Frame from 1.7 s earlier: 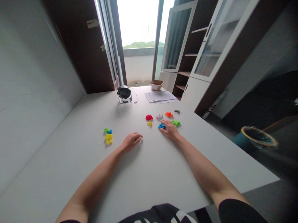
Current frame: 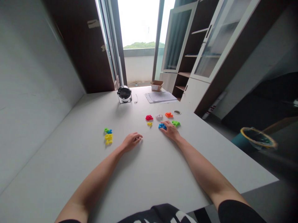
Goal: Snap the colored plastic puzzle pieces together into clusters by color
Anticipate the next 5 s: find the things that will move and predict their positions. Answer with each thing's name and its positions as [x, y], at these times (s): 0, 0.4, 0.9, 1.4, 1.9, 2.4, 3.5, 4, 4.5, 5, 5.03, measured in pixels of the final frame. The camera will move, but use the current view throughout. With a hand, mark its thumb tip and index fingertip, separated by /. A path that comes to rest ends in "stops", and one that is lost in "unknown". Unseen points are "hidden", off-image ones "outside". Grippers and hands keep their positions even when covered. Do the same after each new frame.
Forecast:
small green puzzle pieces: [106, 131] [106, 131] [106, 131] [106, 131] [106, 131] [106, 131] hidden hidden [139, 136] stops
left hand: [140, 139]/[143, 139] [140, 139]/[143, 139] [141, 139]/[143, 139] [140, 139]/[143, 139] [140, 139]/[143, 139] [126, 129]/[127, 129] [128, 128]/[128, 127] [130, 129]/[134, 127] [136, 137]/[138, 133] stops
right hand: [162, 128]/[161, 123] [162, 127]/[164, 121] [162, 128]/[161, 122] [161, 128]/[160, 124] [161, 127]/[160, 123] [161, 127]/[159, 125] [141, 138]/[140, 139] [141, 134]/[141, 136] stops

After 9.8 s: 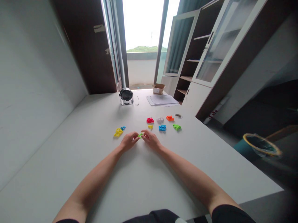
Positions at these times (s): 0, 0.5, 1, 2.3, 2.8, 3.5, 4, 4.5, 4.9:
small green puzzle pieces: [141, 135] [140, 135] [144, 133] [177, 125] hidden hidden hidden hidden hidden
small blue puzzle pieces: [123, 128] [123, 128] [123, 128] [123, 128] [123, 128] [124, 129] [130, 132] [136, 136] [136, 135]
left hand: [139, 138]/[138, 138] [140, 138]/[138, 141] [139, 137]/[139, 140] [138, 139]/[140, 140] [133, 133]/[134, 134] [131, 135]/[131, 133] [134, 137]/[136, 132] [135, 139]/[138, 135] [136, 139]/[136, 136]
right hand: [142, 136]/[141, 133] [141, 139]/[140, 135] [144, 136]/[143, 131] [175, 125]/[178, 123] [171, 124]/[169, 121] [148, 137]/[145, 138] [147, 138]/[146, 139] [147, 138]/[145, 139] [144, 139]/[143, 140]

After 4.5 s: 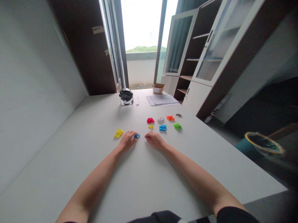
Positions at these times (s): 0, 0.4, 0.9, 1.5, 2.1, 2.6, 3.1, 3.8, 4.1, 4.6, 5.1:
small blue puzzle pieces: [137, 136] [137, 136] [141, 139] [142, 140] [142, 141] [142, 142] [142, 142] stops
left hand: [136, 139]/[138, 136] [137, 139]/[137, 136] [141, 141]/[141, 140] [141, 141]/[142, 141] [141, 141]/[142, 141] [141, 142]/[142, 141] [140, 142]/[141, 141] [139, 141]/[140, 141] stops

